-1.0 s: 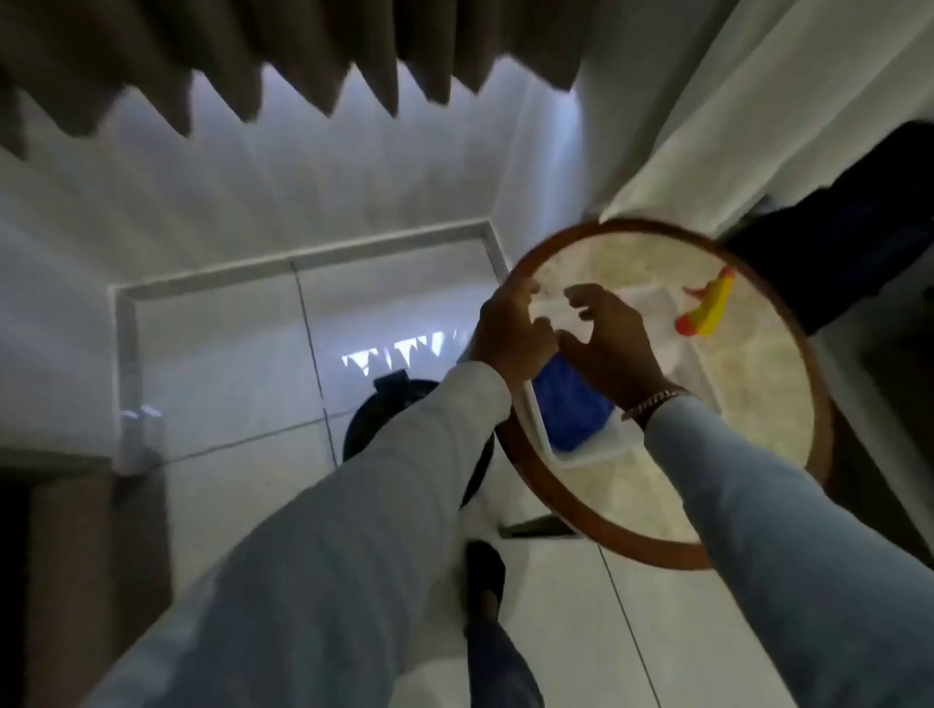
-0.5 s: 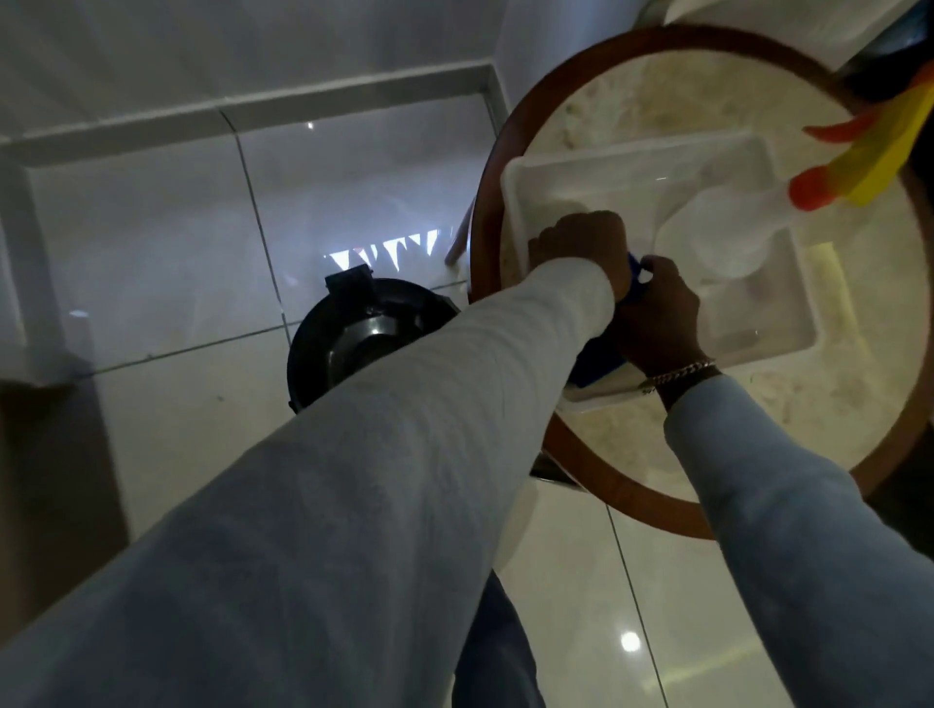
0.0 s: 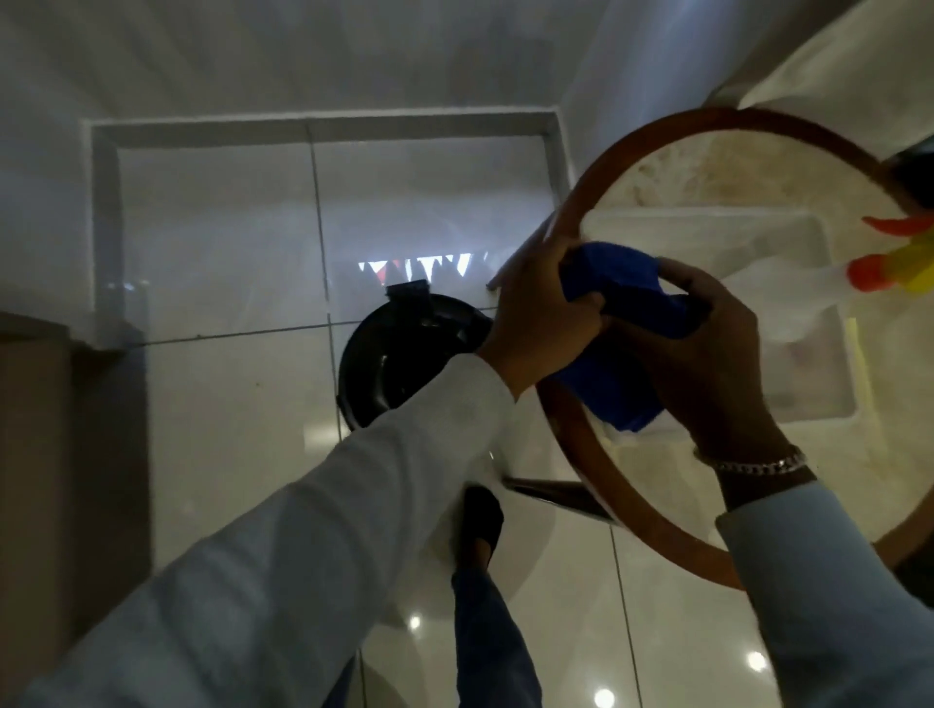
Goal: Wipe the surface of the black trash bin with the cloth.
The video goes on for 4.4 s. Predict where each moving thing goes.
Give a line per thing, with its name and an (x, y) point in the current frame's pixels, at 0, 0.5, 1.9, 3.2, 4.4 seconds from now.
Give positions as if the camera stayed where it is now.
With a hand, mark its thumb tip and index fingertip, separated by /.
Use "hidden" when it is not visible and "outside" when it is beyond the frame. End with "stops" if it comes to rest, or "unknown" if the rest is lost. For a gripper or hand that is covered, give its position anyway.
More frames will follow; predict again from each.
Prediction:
blue cloth: (620, 333) (449, 366) (418, 370) (458, 404) (450, 366)
left hand: (598, 292)/(589, 244) (400, 381)/(362, 308) (383, 426)/(374, 331) (368, 404)/(421, 310) (431, 364)/(424, 340)
right hand: (603, 314)/(649, 260) (454, 350)/(479, 323) (385, 392)/(395, 354) (428, 428)/(443, 391) (449, 374)/(486, 336)

